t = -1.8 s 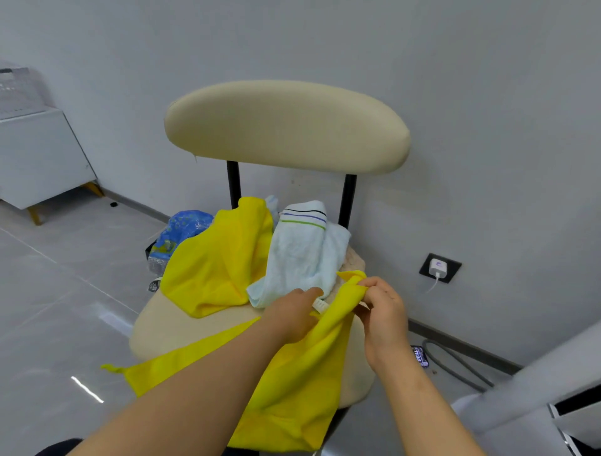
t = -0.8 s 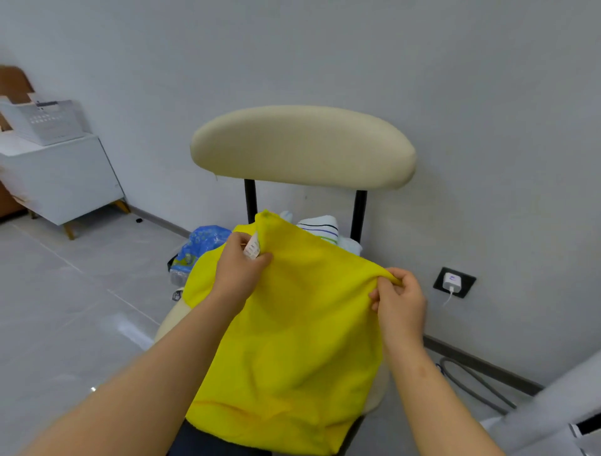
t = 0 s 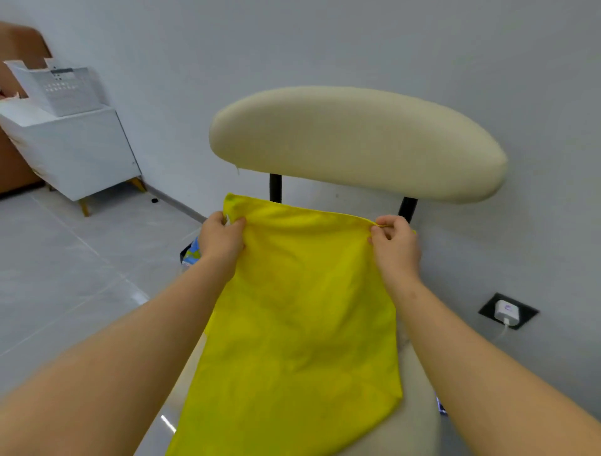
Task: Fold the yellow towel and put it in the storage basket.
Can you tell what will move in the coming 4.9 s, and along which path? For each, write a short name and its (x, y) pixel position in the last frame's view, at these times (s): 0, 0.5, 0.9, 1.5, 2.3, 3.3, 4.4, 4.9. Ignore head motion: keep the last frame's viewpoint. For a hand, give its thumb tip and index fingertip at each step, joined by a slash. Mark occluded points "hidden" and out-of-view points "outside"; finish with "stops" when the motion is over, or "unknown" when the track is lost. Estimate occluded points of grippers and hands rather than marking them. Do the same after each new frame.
yellow towel: (296, 329) (304, 346) (300, 345) (300, 340) (310, 334) (312, 339) (308, 418) (301, 409)
left hand: (237, 215)/(238, 221) (281, 312)/(284, 293) (292, 403)/(287, 383) (269, 432)/(285, 388) (230, 354)/(234, 346) (227, 364)/(236, 353) (231, 337)/(233, 335) (231, 327)/(224, 322)
right hand: (374, 227)/(372, 221) (350, 335)/(347, 328) (336, 402)/(331, 367) (361, 383)/(362, 386) (395, 373)/(391, 386) (396, 372)/(392, 359) (409, 365)/(401, 382) (391, 354)/(389, 370)

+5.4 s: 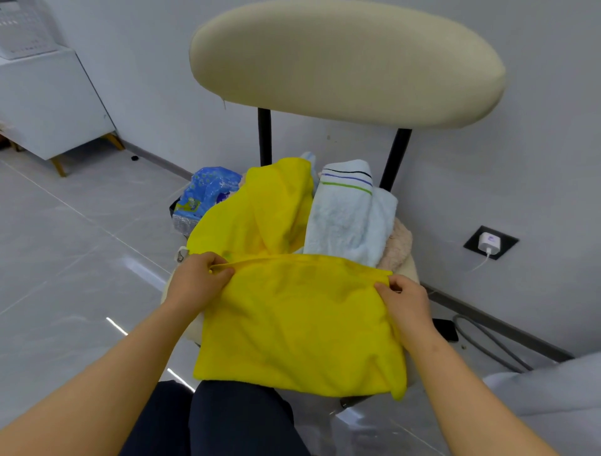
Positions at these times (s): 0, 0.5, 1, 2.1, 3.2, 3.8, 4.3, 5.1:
yellow towel: (302, 324) (310, 286) (311, 286) (310, 323) (305, 330) (311, 315) (314, 309) (298, 313)
left hand: (232, 264)/(226, 263) (240, 224)/(235, 215) (241, 315)/(223, 308) (221, 351)/(218, 325) (227, 254)/(221, 255) (230, 236)/(230, 241) (231, 235)/(215, 216) (273, 269)/(283, 274)
right hand: (376, 282)/(373, 286) (401, 236)/(398, 226) (394, 310)/(400, 311) (390, 346)/(404, 341) (388, 269)/(384, 271) (399, 246)/(397, 249) (389, 259)/(400, 254) (325, 270)/(327, 258)

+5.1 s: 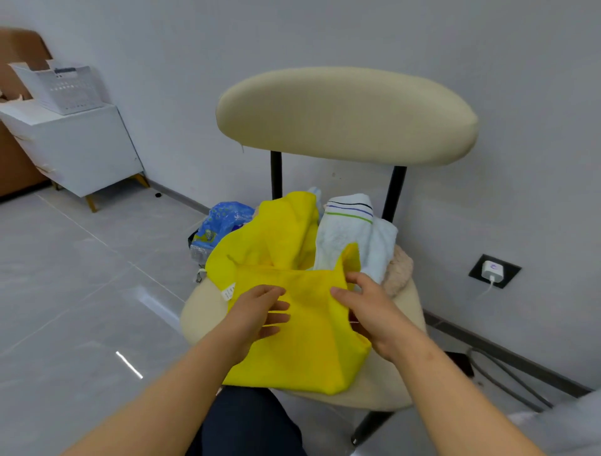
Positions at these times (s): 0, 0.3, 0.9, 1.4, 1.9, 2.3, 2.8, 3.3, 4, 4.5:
yellow towel: (302, 329) (274, 339) (269, 331) (269, 333) (308, 334) (342, 344) (332, 343) (332, 343) (336, 346) (330, 344)
left hand: (280, 289)/(289, 293) (250, 290)/(262, 309) (246, 301)/(247, 287) (240, 312)/(227, 289) (276, 335)/(271, 326) (328, 302)/(313, 308) (307, 290)/(301, 297) (301, 301)/(281, 298) (302, 361)/(290, 357) (292, 354)/(284, 353)
right hand: (326, 289)/(328, 278) (277, 302)/(276, 294) (305, 279)/(304, 264) (310, 275)/(318, 269) (332, 309)/(334, 294) (372, 305)/(373, 316) (368, 302)/(370, 317) (363, 310)/(372, 315) (352, 337)/(374, 310) (350, 341)/(370, 310)

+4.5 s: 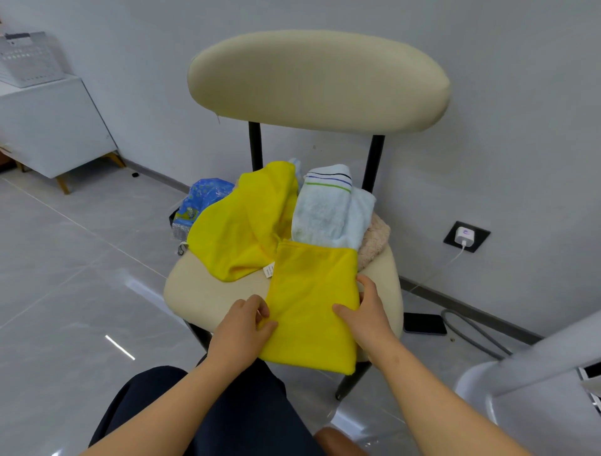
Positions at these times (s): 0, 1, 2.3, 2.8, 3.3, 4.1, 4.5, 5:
yellow towel: (312, 306) (310, 298) (312, 294) (315, 299) (307, 305) (299, 303) (302, 307) (302, 307)
left hand: (276, 316)/(268, 315) (291, 355)/(289, 332) (272, 321)/(272, 315) (280, 295)/(279, 297) (278, 291)/(281, 276) (272, 277)/(265, 273) (291, 304)/(285, 301) (306, 300)/(293, 267)
right hand: (331, 302)/(350, 273) (320, 355)/(312, 314) (351, 326)/(358, 330) (345, 320)/(346, 320) (333, 289)/(343, 305) (329, 273)/(330, 278) (314, 294)/(313, 273) (311, 294)/(324, 268)

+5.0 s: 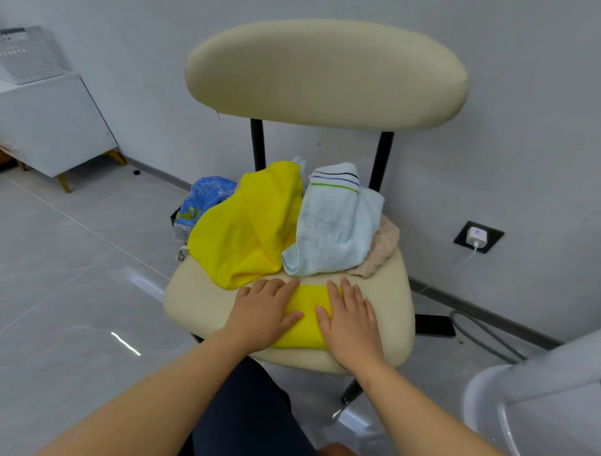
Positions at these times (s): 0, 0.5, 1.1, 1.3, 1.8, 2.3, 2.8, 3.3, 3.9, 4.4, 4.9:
yellow towel: (308, 317) (301, 334) (310, 322) (309, 327) (250, 259) (128, 98) (0, 28) outside outside outside outside
left hand: (313, 312)/(299, 273) (302, 338)/(284, 311) (300, 323)/(282, 286) (291, 312)/(295, 296) (233, 244)/(234, 226) (106, 83)/(105, 52) outside outside outside outside outside
right hand: (318, 302)/(331, 275) (320, 312)/(337, 309) (323, 315)/(317, 317) (324, 316)/(320, 315) (268, 247)/(277, 237) (158, 95)/(166, 102) (28, 20)/(44, 34) outside outside outside outside/(15, 9)

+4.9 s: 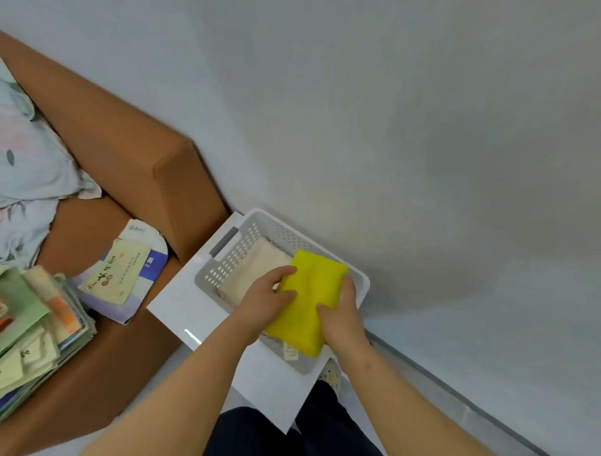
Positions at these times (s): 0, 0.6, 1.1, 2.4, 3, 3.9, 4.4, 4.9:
yellow towel: (308, 301) (320, 307) (319, 312) (312, 362) hidden hidden hidden hidden
left hand: (294, 285)/(298, 265) (300, 308)/(314, 300) (301, 304)/(307, 298) outside unknown
right hand: (321, 302)/(342, 271) (312, 309)/(322, 308) (318, 308)/(328, 303) outside unknown

